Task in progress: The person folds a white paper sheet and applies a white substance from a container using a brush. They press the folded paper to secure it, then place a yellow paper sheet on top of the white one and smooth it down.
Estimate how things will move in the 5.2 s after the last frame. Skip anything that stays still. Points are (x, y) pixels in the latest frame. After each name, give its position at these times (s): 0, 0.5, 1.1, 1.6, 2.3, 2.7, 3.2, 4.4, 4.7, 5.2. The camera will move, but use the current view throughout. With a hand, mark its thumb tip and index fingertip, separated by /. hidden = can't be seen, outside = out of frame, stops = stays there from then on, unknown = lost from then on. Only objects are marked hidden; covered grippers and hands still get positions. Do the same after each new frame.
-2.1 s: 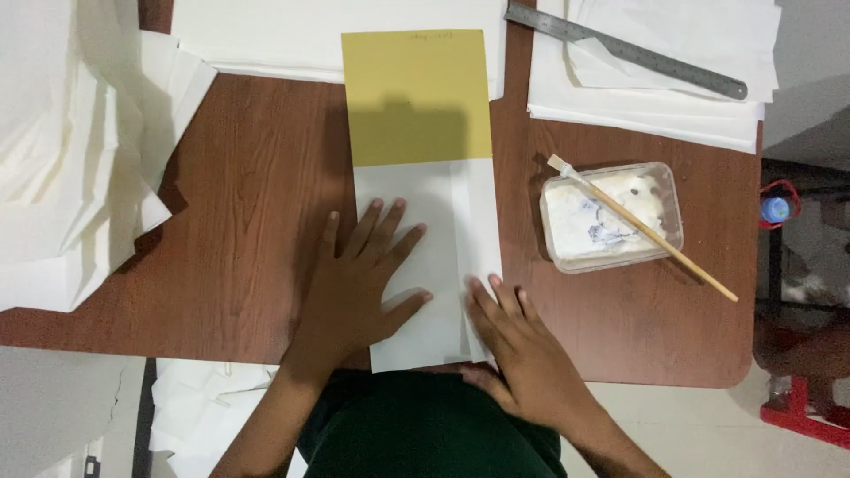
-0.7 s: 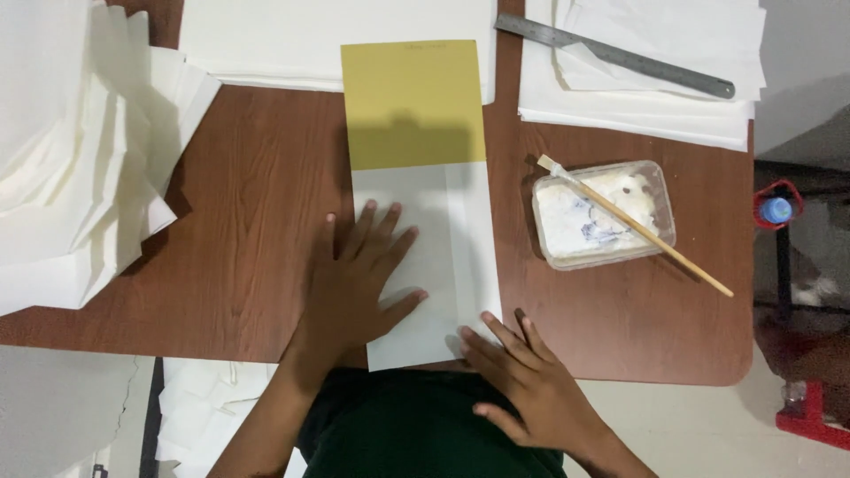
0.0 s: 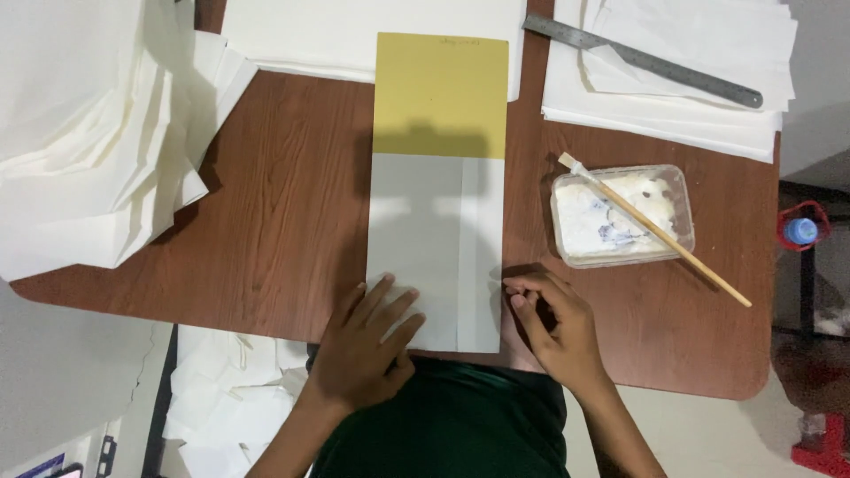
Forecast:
left hand: (405, 346)/(421, 318) (378, 310)/(415, 275) (419, 296)/(420, 278) (442, 290)/(439, 274) (447, 254)/(452, 247) (431, 251)/(438, 254) (422, 250)/(420, 243) (410, 252)/(422, 238) (403, 261)/(430, 223) (409, 254)/(433, 215)
right hand: (517, 296)/(505, 284) (501, 306)/(491, 290) (478, 293)/(482, 289) (470, 281)/(467, 284) (462, 270)/(466, 276) (462, 264)/(468, 275) (454, 257)/(464, 269) (458, 251)/(454, 246) (472, 261)/(443, 225) (432, 380)/(417, 329)

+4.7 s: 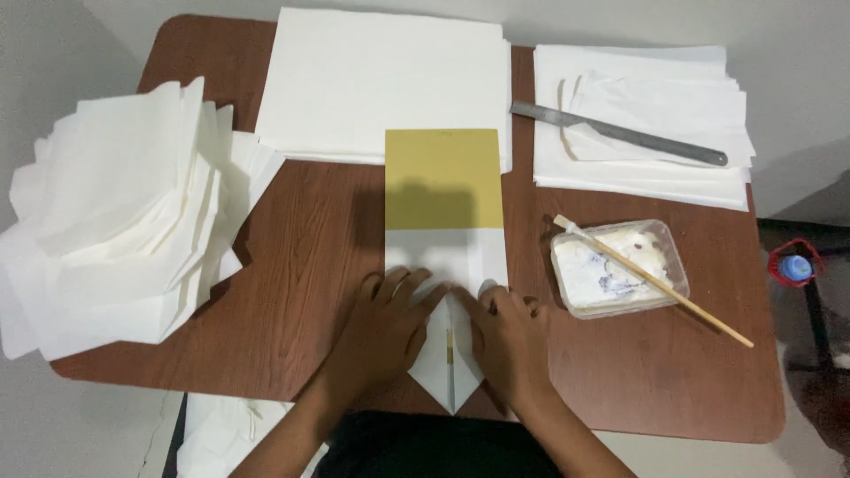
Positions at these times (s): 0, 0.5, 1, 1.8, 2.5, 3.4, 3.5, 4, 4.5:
white folded paper sheet: (448, 313) (452, 306) (459, 308) (483, 288) (462, 296) (446, 317) stops
wooden-handled glue brush: (652, 280) (652, 280) (658, 279) (791, 250) (708, 245) (697, 243) stops
left hand: (423, 321)/(446, 285) (427, 314)/(448, 276) (427, 319)/(456, 285) (506, 280)/(517, 261) (446, 308)/(438, 303) (424, 328)/(412, 328) (421, 329)/(410, 327) (414, 321)/(417, 321) (404, 337)/(422, 330)
right hand: (486, 317)/(457, 285) (456, 438)/(439, 387) (630, 284)/(629, 263) (720, 262)/(690, 260) (679, 253)/(710, 274) (464, 323)/(485, 315) (465, 322)/(483, 316) (477, 324)/(475, 320) (467, 348)/(456, 335)

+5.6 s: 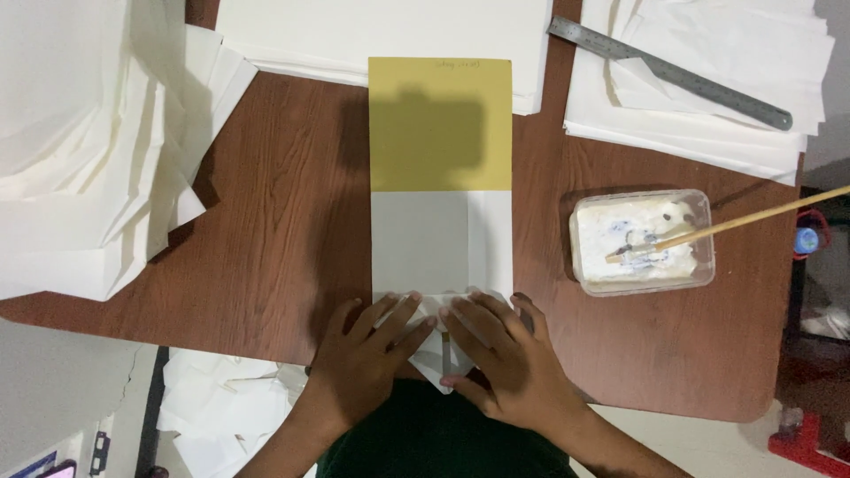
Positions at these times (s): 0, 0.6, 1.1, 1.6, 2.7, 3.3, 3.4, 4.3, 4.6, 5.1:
wooden-handled glue brush: (733, 223) (733, 223) (733, 223) (733, 223) (748, 222) outside (837, 303) (827, 315) outside (829, 332)
left hand: (426, 360)/(430, 321) (387, 358)/(432, 324) (376, 345)/(411, 325) (408, 307)/(436, 272) (468, 243)/(490, 233) (598, 317)/(614, 194) (602, 319)/(612, 197) (590, 319)/(605, 201) (586, 319)/(607, 201) (594, 319)/(607, 199)
right hand: (443, 378)/(445, 317) (446, 393)/(437, 328) (474, 358)/(463, 332) (460, 329)/(451, 284) (758, 207)/(753, 229) (800, 268)/(796, 271) (764, 273)/(731, 283) (760, 280)/(727, 282) (801, 297)/(766, 295) (790, 283)/(736, 293)

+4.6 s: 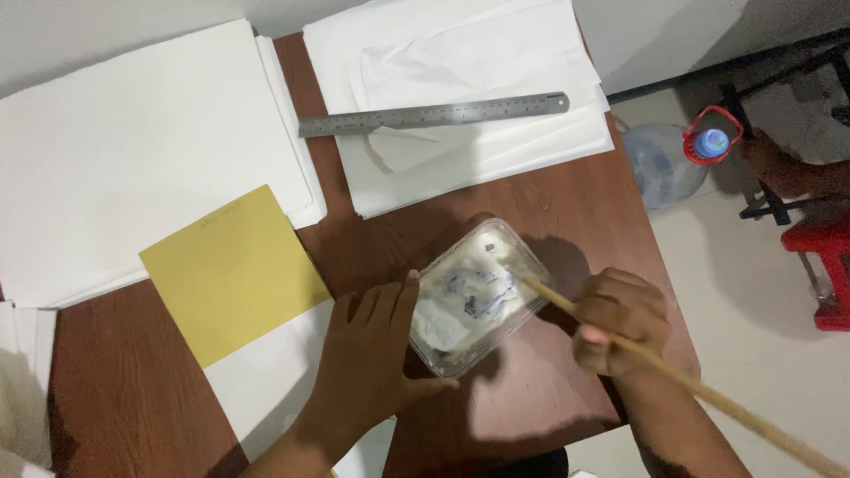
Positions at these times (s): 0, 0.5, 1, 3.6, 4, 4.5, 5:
white folded paper sheet: (300, 406) (300, 406) (300, 406) (294, 434) stops
wooden-handled glue brush: (657, 364) (644, 336) (650, 345) outside outside outside outside
left hand: (458, 391)/(413, 276) (463, 390)/(412, 274) (462, 392)/(413, 275) (291, 417)/(281, 414) (289, 415)/(277, 416) (292, 413)/(270, 417) (287, 417)/(266, 420)
right hand: (590, 326)/(580, 318) (579, 310)/(568, 314) (578, 322)/(574, 330) outside/(343, 474) outside outside outside

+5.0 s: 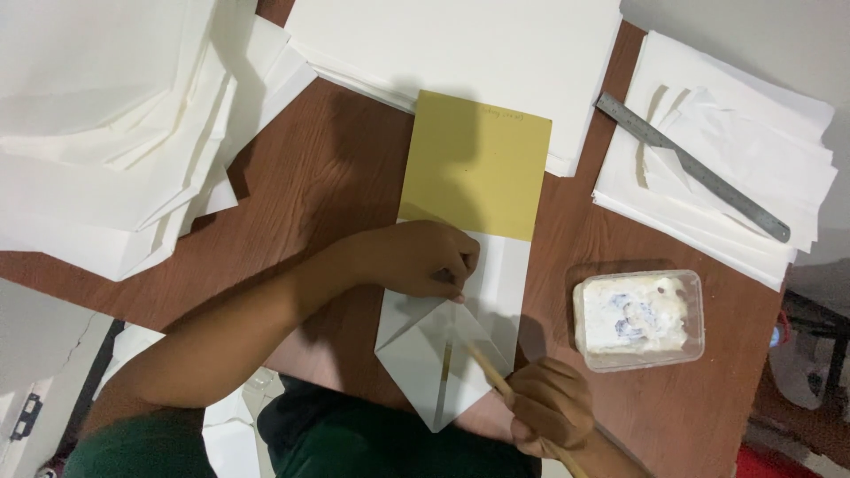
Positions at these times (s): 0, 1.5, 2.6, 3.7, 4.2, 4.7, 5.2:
wooden-handled glue brush: (518, 405) (588, 423) (616, 408) (522, 401) (523, 405) (641, 376) (647, 370)
left hand: (460, 303)/(437, 293) (461, 301)/(438, 294) (460, 301)/(438, 292) (466, 294)/(442, 293) (465, 297)/(446, 294) (479, 272)/(465, 286) (555, 349)/(567, 323)
right hand: (509, 421)/(507, 399) (555, 406)/(546, 404) (574, 391)/(565, 393) (505, 421)/(513, 405) (509, 422)/(511, 401) (607, 365)/(593, 364) (634, 361)/(643, 365)

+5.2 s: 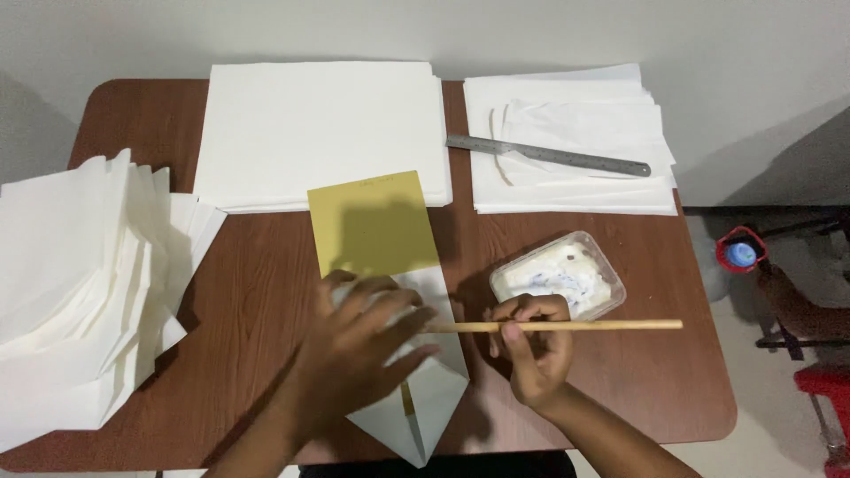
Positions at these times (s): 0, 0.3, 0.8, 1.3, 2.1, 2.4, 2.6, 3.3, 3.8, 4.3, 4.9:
wooden-handled glue brush: (538, 327) (553, 334) (542, 297) (546, 282) stops
left hand: (434, 339)/(425, 313) (451, 326)/(436, 335) (477, 282)/(483, 280) (488, 280)/(492, 256) (357, 381)/(357, 380) (352, 380)/(353, 380) (351, 381)/(353, 381) (352, 383)/(364, 383) (373, 428)/(378, 387) (379, 448)/(393, 403) (381, 448)/(391, 402)
right hand: (510, 323)/(518, 323) (549, 339)/(548, 324) (632, 313)/(625, 309) (639, 294)/(642, 287) (430, 367)/(420, 343) (428, 363)/(420, 356) (429, 362)/(419, 355) (406, 397)/(397, 392) (408, 432)/(394, 401) (411, 446)/(397, 400) (410, 447)/(395, 403)

